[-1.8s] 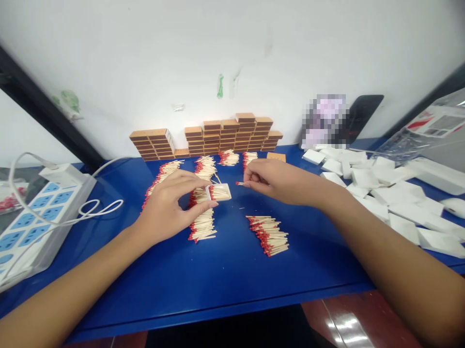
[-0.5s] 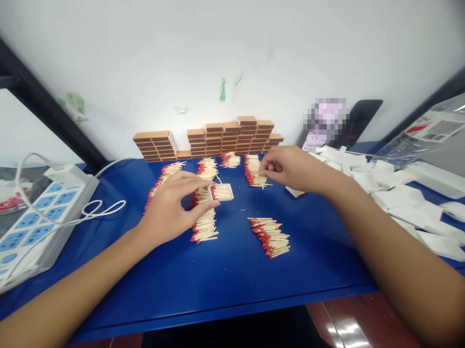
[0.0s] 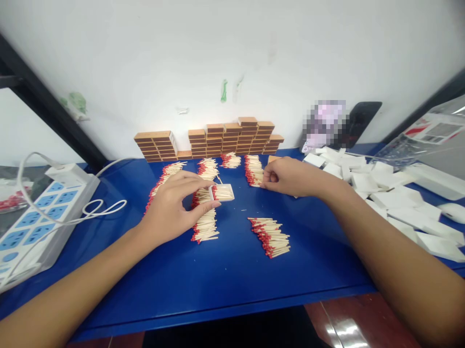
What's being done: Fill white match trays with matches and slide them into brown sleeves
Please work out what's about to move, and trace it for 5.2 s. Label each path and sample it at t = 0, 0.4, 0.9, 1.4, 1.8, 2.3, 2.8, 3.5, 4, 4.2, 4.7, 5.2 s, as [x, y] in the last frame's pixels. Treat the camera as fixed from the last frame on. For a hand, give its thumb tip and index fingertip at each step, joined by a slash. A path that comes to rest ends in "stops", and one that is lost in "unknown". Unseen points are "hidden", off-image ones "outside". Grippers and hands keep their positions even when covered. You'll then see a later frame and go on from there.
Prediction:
pinch of red-tipped matches: [262, 188] [261, 189] [262, 193] [263, 192] [263, 192] [263, 192] [263, 192] [259, 193] [255, 192] [248, 188] [228, 201] [228, 198]
right hand: [267, 187]/[272, 188] [265, 191]/[267, 192] [268, 194]/[270, 193] [265, 188]/[267, 191] [264, 186]/[265, 190] [266, 187]/[267, 189] [270, 188]/[272, 190] [263, 195]/[268, 195] [265, 198]/[265, 197] [257, 194]/[261, 194] [233, 205]/[234, 205] [234, 197]/[237, 199]

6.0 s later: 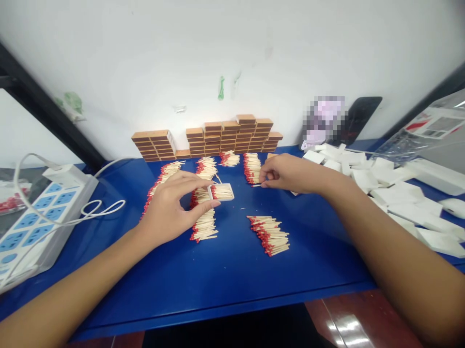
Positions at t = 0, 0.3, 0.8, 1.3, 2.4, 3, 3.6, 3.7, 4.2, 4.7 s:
pinch of red-tipped matches: [259, 185] [258, 185] [259, 185] [260, 184] [259, 187] [241, 189] [225, 193] [226, 193] [223, 197] hidden
right hand: [267, 185]/[267, 187] [265, 185]/[266, 187] [267, 184]/[264, 188] [266, 184]/[263, 186] [266, 188]/[268, 189] [249, 192]/[251, 195] [227, 195]/[233, 198] [228, 195]/[233, 197] [225, 197]/[222, 200] [258, 170]/[261, 173]

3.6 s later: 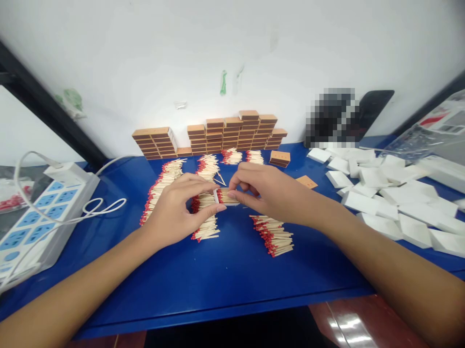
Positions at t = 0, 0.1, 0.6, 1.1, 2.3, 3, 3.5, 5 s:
white match tray: [226, 196] [226, 197] [224, 196] [224, 189] [220, 182] [215, 175] stops
brown matchbox sleeve: [307, 182] [307, 182] [307, 182] [307, 182] [244, 176] [242, 171] [240, 189] [238, 165]
left hand: [224, 208]/[223, 189] [223, 207]/[224, 189] [225, 208]/[224, 189] [220, 201]/[218, 183] [216, 195]/[211, 178] [210, 185]/[203, 172] [211, 185]/[204, 173] [209, 186]/[201, 170]
right hand: [229, 194]/[235, 197] [230, 193]/[235, 195] [227, 196]/[224, 198] [261, 168]/[264, 171] [242, 192]/[237, 175] [239, 186]/[233, 169] [236, 201]/[215, 182] [232, 185]/[233, 160]

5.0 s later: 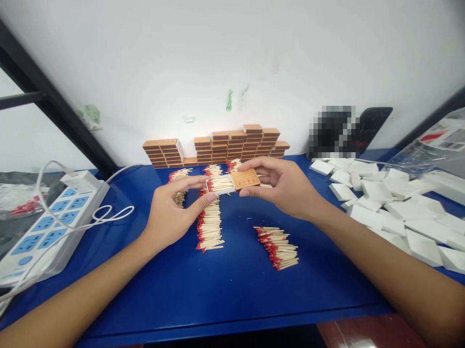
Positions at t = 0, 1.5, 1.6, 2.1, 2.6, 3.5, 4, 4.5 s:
white match tray: [221, 185] [219, 215] [219, 220] hidden hidden hidden hidden hidden
brown matchbox sleeve: [246, 179] [233, 209] [232, 214] [241, 201] [285, 162] [259, 154] [179, 130] [176, 143]
small stack of brown matchboxes: [283, 170] [283, 170] [283, 170] [283, 170] [283, 170] [255, 162] [178, 139] [176, 152]
left hand: [216, 196]/[209, 181] [232, 233]/[222, 192] [233, 241]/[225, 191] [234, 231]/[225, 190] [219, 204]/[217, 188] [209, 192]/[209, 180] [154, 158]/[142, 151] [162, 166]/[143, 156]
right hand: [239, 196]/[239, 172] [232, 232]/[217, 205] [232, 237]/[215, 208] [239, 224]/[227, 197] [278, 167]/[284, 160] [243, 174]/[246, 167] [181, 144]/[183, 137] [179, 154]/[179, 142]

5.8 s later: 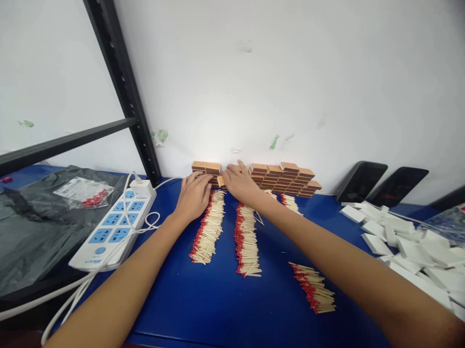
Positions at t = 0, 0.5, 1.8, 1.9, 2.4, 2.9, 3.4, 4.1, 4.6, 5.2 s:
left hand: [209, 185]/[214, 177] [200, 184]/[192, 170] [204, 186]/[196, 174] [204, 186]/[196, 174] [204, 186]/[196, 174] [205, 186]/[195, 174] [205, 187]/[196, 176] stops
right hand: [228, 180]/[222, 173] [230, 179]/[224, 174] [223, 182]/[226, 173] [222, 185]/[225, 172] [219, 185]/[224, 170] [224, 180]/[227, 172] [230, 179]/[232, 174] stops

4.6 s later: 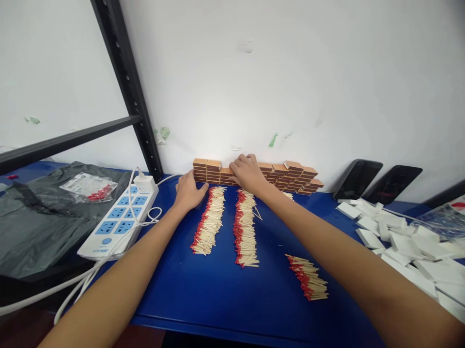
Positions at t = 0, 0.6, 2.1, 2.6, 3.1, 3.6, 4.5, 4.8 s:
left hand: [206, 183]/[199, 172] [206, 183]/[199, 173] [207, 181]/[199, 163] [205, 180]/[194, 162] [210, 178]/[201, 157] [216, 182]/[215, 171] [202, 172]/[203, 166] [201, 172]/[203, 166]
right hand: [230, 176]/[232, 171] [231, 177]/[230, 170] [217, 168]/[221, 168] [228, 163]/[232, 165] [296, 183]/[295, 188] [293, 184]/[293, 191] [236, 180]/[239, 164] [236, 175]/[238, 164]

